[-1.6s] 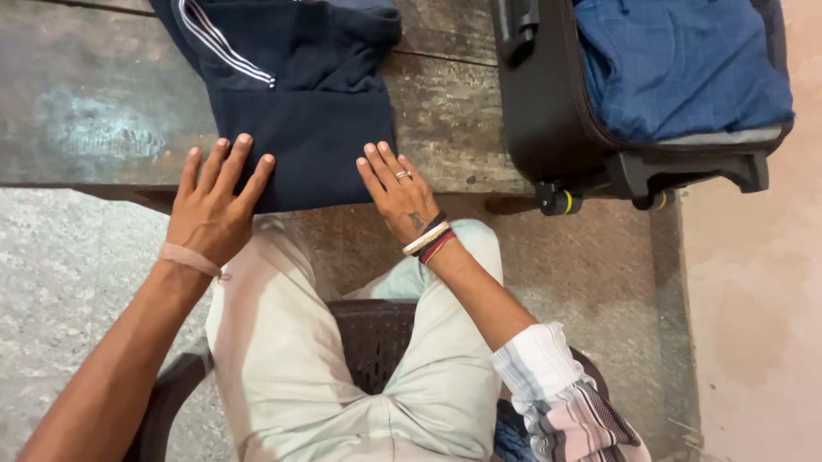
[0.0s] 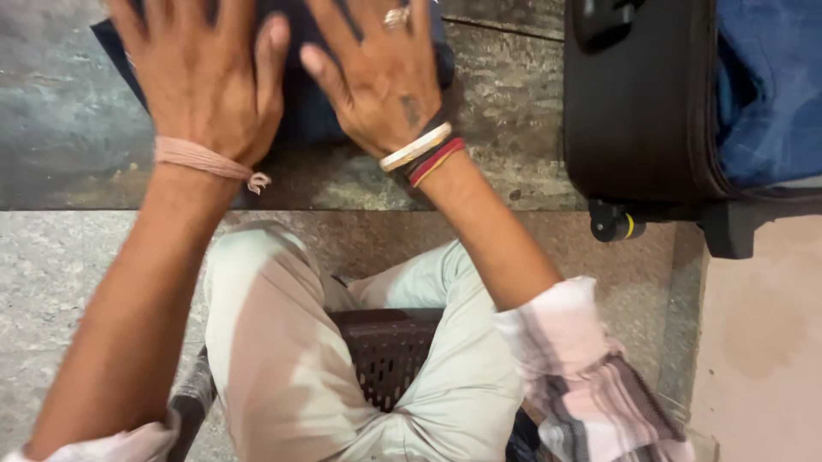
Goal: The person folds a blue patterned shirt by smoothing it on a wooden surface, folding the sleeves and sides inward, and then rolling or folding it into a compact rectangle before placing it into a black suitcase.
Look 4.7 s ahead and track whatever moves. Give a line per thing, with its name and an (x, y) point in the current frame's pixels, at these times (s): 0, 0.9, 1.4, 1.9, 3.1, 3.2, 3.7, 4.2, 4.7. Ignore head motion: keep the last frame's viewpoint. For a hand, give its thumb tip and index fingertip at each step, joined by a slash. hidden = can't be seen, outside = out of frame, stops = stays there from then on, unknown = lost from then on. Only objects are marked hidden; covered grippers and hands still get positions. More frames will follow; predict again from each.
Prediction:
navy polo shirt with white-striped collar: (293, 71) (305, 98) (320, 102) (372, 65) (379, 133) (379, 133) (363, 117) (358, 104) (357, 116)
left hand: (289, 52)/outside (251, 79)/(142, 14) (262, 91)/(195, 62) (217, 48)/outside (380, 49)/outside (332, 35)/outside (350, 86)/(335, 22) (346, 83)/(330, 16) (345, 89)/(331, 22)
right hand: (312, 62)/outside (382, 80)/(435, 26) (388, 100)/(450, 73) (467, 134)/(474, 87) (257, 197)/(265, 156) (320, 209)/(315, 184) (369, 97)/(396, 36) (363, 93)/(387, 29) (363, 99)/(390, 36)

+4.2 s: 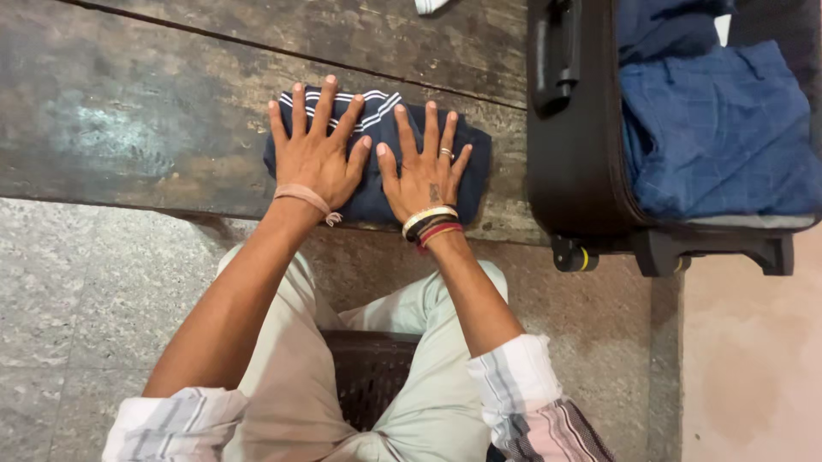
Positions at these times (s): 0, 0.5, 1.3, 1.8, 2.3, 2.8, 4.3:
navy polo shirt with white-striped collar: (376, 157) (375, 165) (371, 167) (380, 175) (392, 182) (360, 172) (368, 156)
left hand: (367, 142)/(359, 97) (366, 146)/(360, 101) (315, 136)/(276, 104) (316, 139)/(311, 110) (333, 152)/(313, 127) (304, 139)/(296, 115) (358, 145)/(355, 107)
right hand: (379, 150)/(400, 106) (379, 154)/(401, 111) (410, 158)/(454, 123) (425, 190)/(465, 161) (440, 199)/(468, 171) (413, 175)/(434, 142) (391, 167)/(408, 119)

